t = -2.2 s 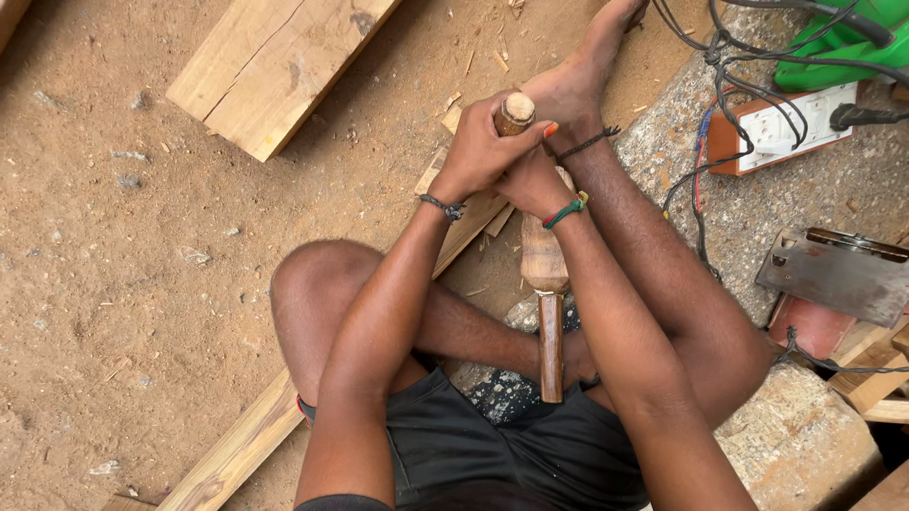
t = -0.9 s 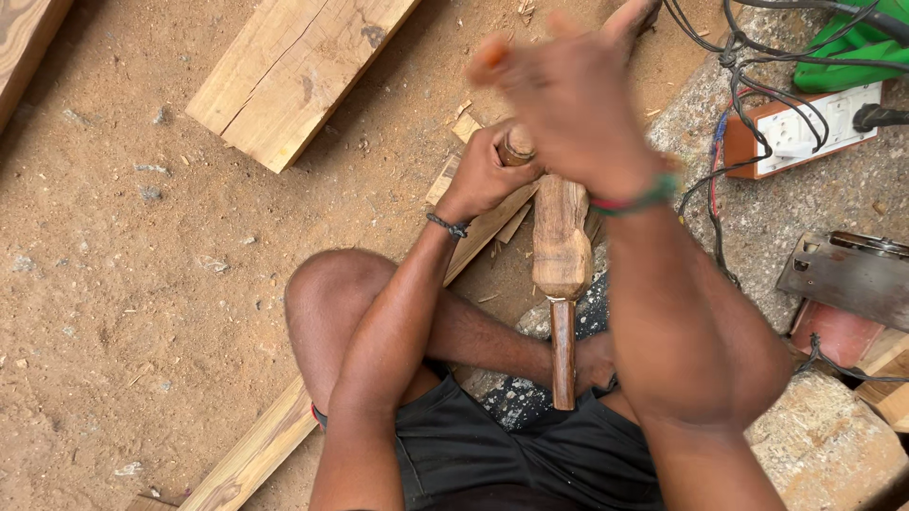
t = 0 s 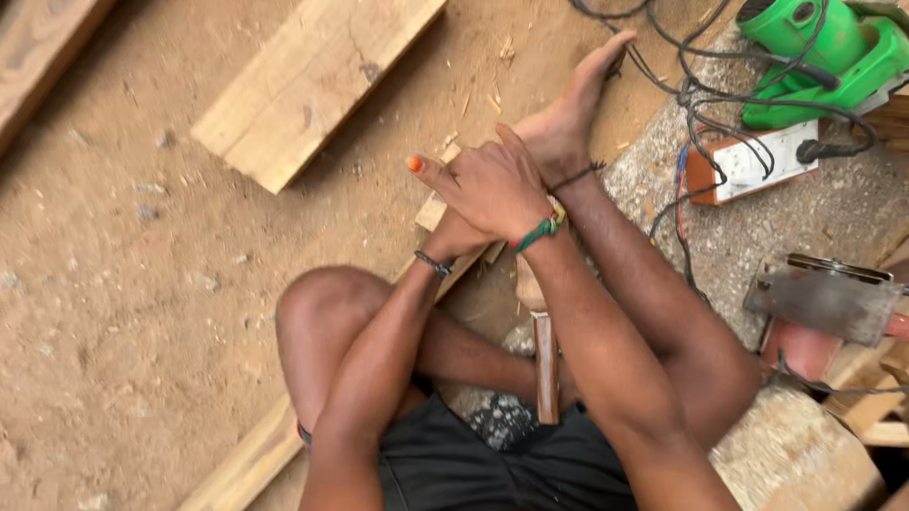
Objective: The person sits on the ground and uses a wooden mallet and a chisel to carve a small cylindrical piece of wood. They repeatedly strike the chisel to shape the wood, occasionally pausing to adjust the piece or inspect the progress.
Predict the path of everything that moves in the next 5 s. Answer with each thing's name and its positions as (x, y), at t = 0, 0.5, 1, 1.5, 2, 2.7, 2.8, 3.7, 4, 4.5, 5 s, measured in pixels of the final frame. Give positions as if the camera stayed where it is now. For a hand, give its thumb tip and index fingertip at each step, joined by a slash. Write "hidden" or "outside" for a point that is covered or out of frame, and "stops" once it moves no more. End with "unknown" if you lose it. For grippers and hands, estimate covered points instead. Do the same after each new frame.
wooden-handled chisel: hidden hidden hidden (549, 282) (607, 272) (629, 296) (617, 288) (613, 250) (620, 251) (615, 258) (493, 304)
long narrow wooden plank: (270, 443) (270, 443) (270, 443) (270, 443) (270, 443) (286, 474) (289, 484) (270, 487) (260, 506) outside outside
left hand: (518, 226)/(508, 178) (526, 240)/(521, 194) (479, 245)/(472, 218) (576, 304)/(570, 279) (286, 308)/(256, 299) (328, 387)/(310, 375) (331, 395)/(318, 387) (320, 410)/(311, 407) (317, 396)/(306, 391) (330, 400)/(309, 378) (526, 364)/(524, 263)
right hand: (412, 144)/(457, 170) (412, 179)/(453, 190) (400, 210)/(439, 217) (518, 270)/(552, 222) (579, 287)/(568, 287) (609, 295)/(591, 292) (601, 288)/(582, 286) (589, 254)/(588, 242) (596, 257)/(593, 247) (589, 260)/(587, 254) (496, 310)/(501, 273)

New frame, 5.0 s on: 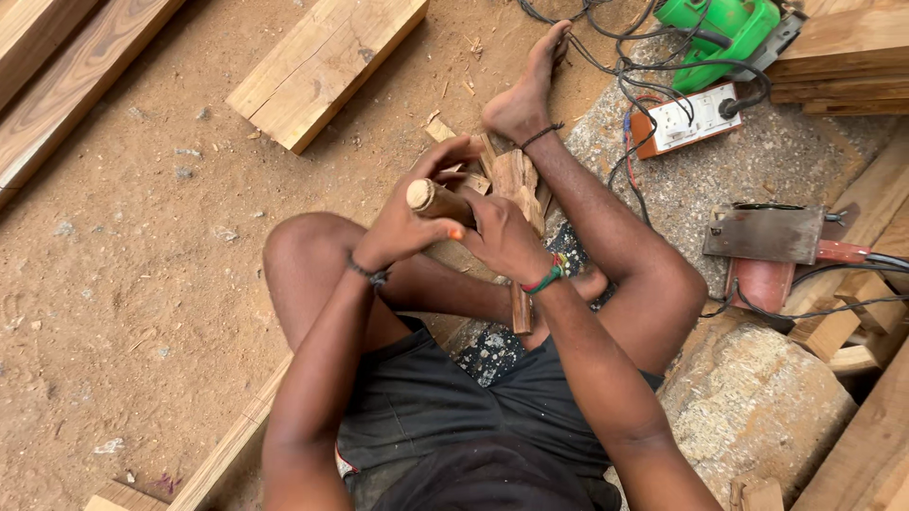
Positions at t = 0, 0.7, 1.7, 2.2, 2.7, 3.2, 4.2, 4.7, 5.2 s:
wooden-handled chisel: (440, 203) (424, 198) (415, 184) (402, 182) (397, 179) (405, 180) (419, 176) stops
wooden mallet: (520, 206) (505, 234) (607, 200) (636, 234) (619, 284) (645, 252) (799, 214) (515, 180) (882, 153)
left hand: (460, 230)/(462, 149) (458, 193)/(442, 193) (452, 184)/(440, 177) (442, 182)/(426, 183) (439, 184)/(423, 184) (441, 178)/(427, 180) (455, 175)/(436, 174) stops
right hand: (447, 225)/(454, 197) (489, 277)/(520, 263) (566, 289)/(553, 265) (564, 276)/(560, 284) (561, 281)/(573, 272) (572, 265)/(599, 254) (856, 240)/(803, 238) (523, 207)/(580, 141) (510, 119)/(550, 57)

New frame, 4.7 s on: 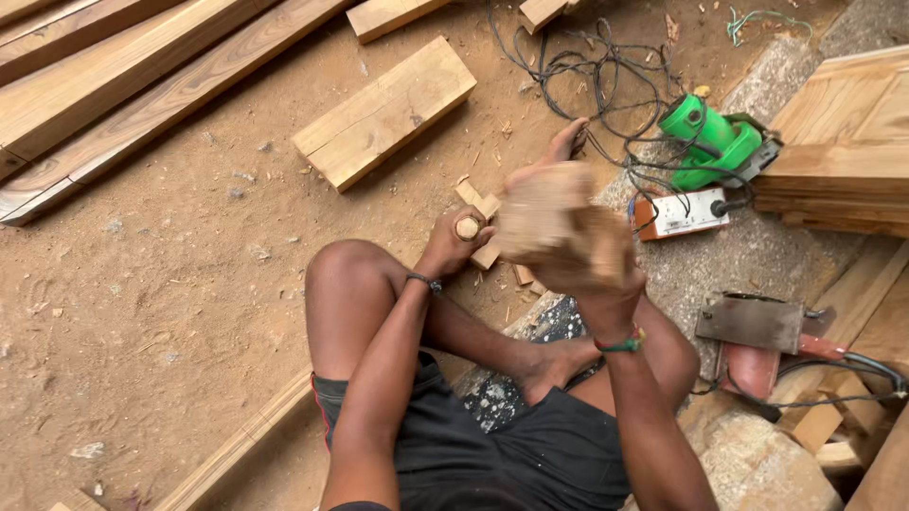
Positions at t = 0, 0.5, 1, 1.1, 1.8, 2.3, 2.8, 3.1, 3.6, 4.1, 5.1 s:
wooden-handled chisel: (467, 229) (467, 228) (462, 237) (462, 233) (458, 237) (444, 230) (455, 230) (457, 232) (448, 244) hidden hidden
wooden mallet: (571, 238) (847, 268) (775, 250) (836, 264) (761, 171) (628, 196) (698, 187) (719, 165) (760, 124) (624, 174) (596, 168)
left hand: (493, 233)/(479, 230) (494, 231)/(480, 228) (491, 236)/(479, 233) (491, 233)/(479, 232) (489, 238)/(474, 235) (465, 237)/(456, 229) (484, 228)/(470, 228) (485, 231)/(471, 232) (480, 242)/(465, 241) (412, 266)/(406, 259) (420, 285)/(414, 261)
right hand: (562, 267)/(618, 220) (547, 200)/(588, 158) (646, 251)/(655, 231) (700, 241)/(694, 240) (633, 236)/(663, 215) (577, 261)/(620, 217) (607, 264)/(614, 273) (617, 258)/(638, 257) (602, 253)/(630, 254) (571, 210)/(597, 169) (576, 202)/(578, 162)

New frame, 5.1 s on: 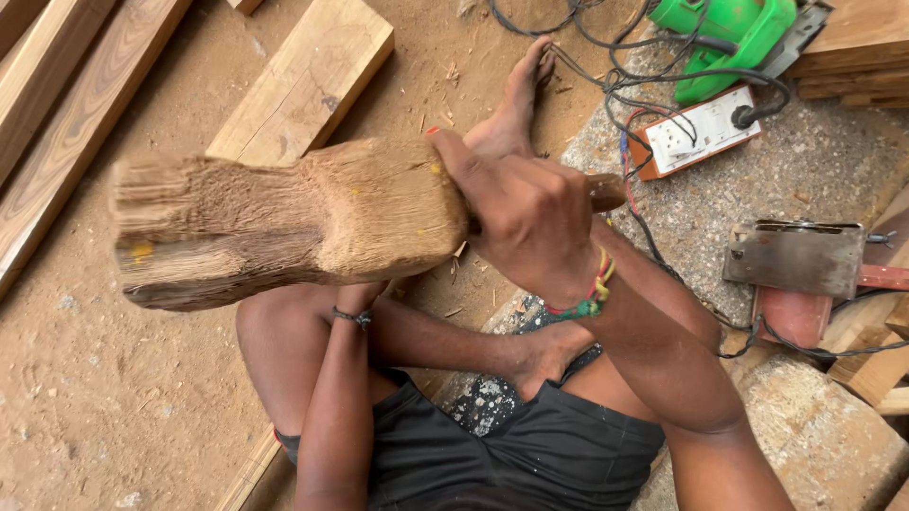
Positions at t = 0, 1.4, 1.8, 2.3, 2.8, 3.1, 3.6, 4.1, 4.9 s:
wooden-handled chisel: hidden (344, 256) (363, 277) (357, 282) (526, 232) (589, 243) (563, 218) (551, 219) (533, 219)
wooden mallet: (362, 216) (511, 283) (487, 354) stops
left hand: (401, 250)/(387, 227) (385, 229)/(365, 240) (415, 266)/(394, 271) (393, 276)/(365, 257) (535, 274)/(523, 222) (609, 254)/(582, 214) (553, 206)/(533, 186) (546, 212)/(525, 185) (538, 210)/(512, 186)
right hand: (470, 174)/(439, 128) (526, 295)/(539, 274) (564, 284)/(599, 253) (556, 358)/(557, 284) (523, 284)/(534, 229) (559, 252)/(565, 220) (545, 229)/(555, 206) (532, 220)/(542, 201) (509, 201)/(520, 188)

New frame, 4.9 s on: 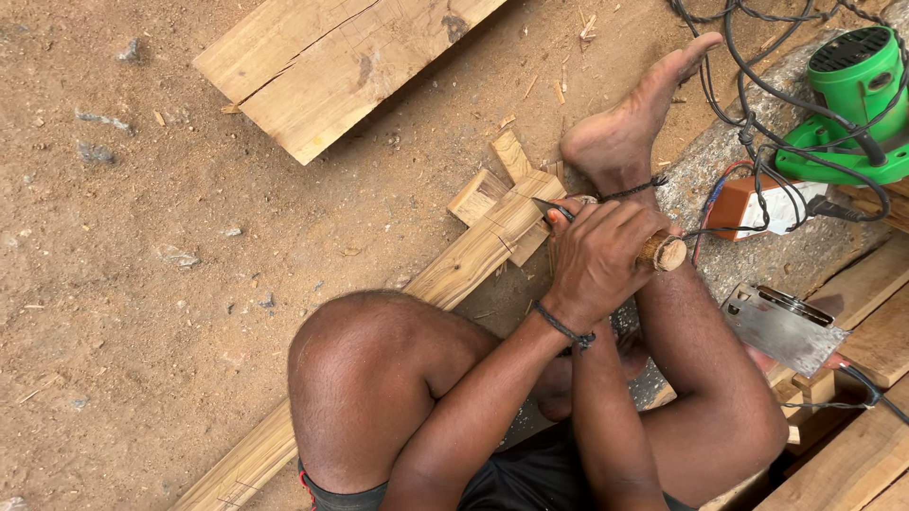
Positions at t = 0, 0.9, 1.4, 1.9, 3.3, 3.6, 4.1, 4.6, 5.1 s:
wooden-handled chisel: (622, 236) (589, 163) (581, 152) (602, 174) (618, 195) (592, 195) (625, 166) (629, 144) (621, 180)
wooden mallet: outside outside outside (705, 343) outside outside (781, 306) (682, 254) (731, 286)
left hand: (671, 255)/(667, 227) (644, 197)/(624, 171) (638, 187)/(616, 172) (636, 201)/(613, 188) (646, 222)/(625, 197) (629, 212)/(607, 199) (665, 173)/(642, 161) (665, 148)/(652, 116) (663, 198)/(636, 183)
right hand: (564, 178)/(579, 167) (551, 183)/(566, 164) (554, 197)/(570, 193) (587, 299)/(613, 271) (734, 304)/(816, 275) (735, 336)/(765, 330) (635, 318)/(639, 301) (608, 298)/(613, 281) (606, 294)/(608, 288)

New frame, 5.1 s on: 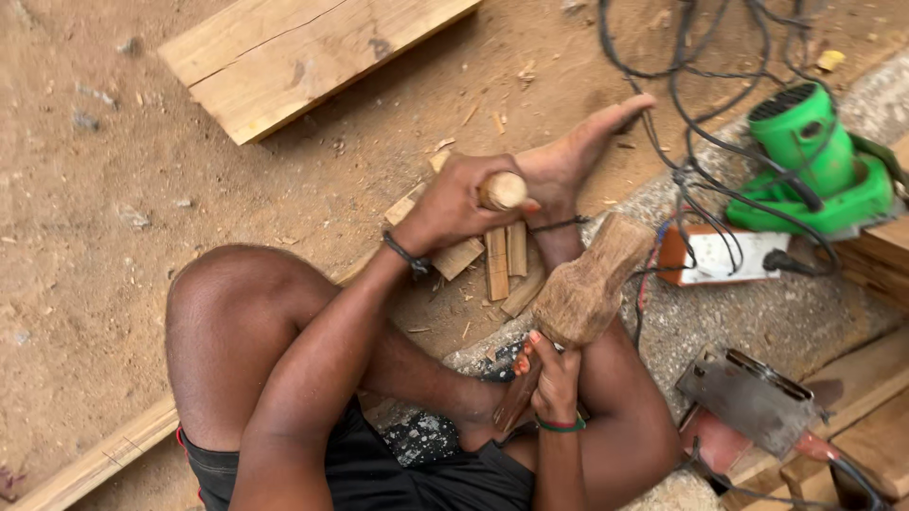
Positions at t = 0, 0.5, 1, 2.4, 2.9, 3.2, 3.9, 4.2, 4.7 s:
wooden-handled chisel: (497, 193) (506, 207) (501, 188) (499, 193) (506, 189) (497, 202) (453, 156) (479, 204) (532, 433)
wooden mallet: (579, 301) (598, 304) (594, 297) (665, 303) (668, 257) (876, 460) (638, 326) (535, 320) (529, 335)
left hand: (537, 214)/(516, 199) (534, 228)/(513, 211) (532, 214)/(509, 197) (533, 214)/(509, 194) (531, 219)/(515, 200) (530, 222)/(505, 202) (501, 173)/(479, 162) (516, 224)/(487, 202) outside/(563, 442)
right hand: (534, 333)/(538, 329) (546, 324)/(545, 326) (544, 318)/(542, 322) (592, 326)/(655, 317) (654, 288)/(755, 267) (805, 410)/(838, 390) (570, 351)/(575, 340) (514, 358)/(553, 334) (492, 395)/(524, 366)

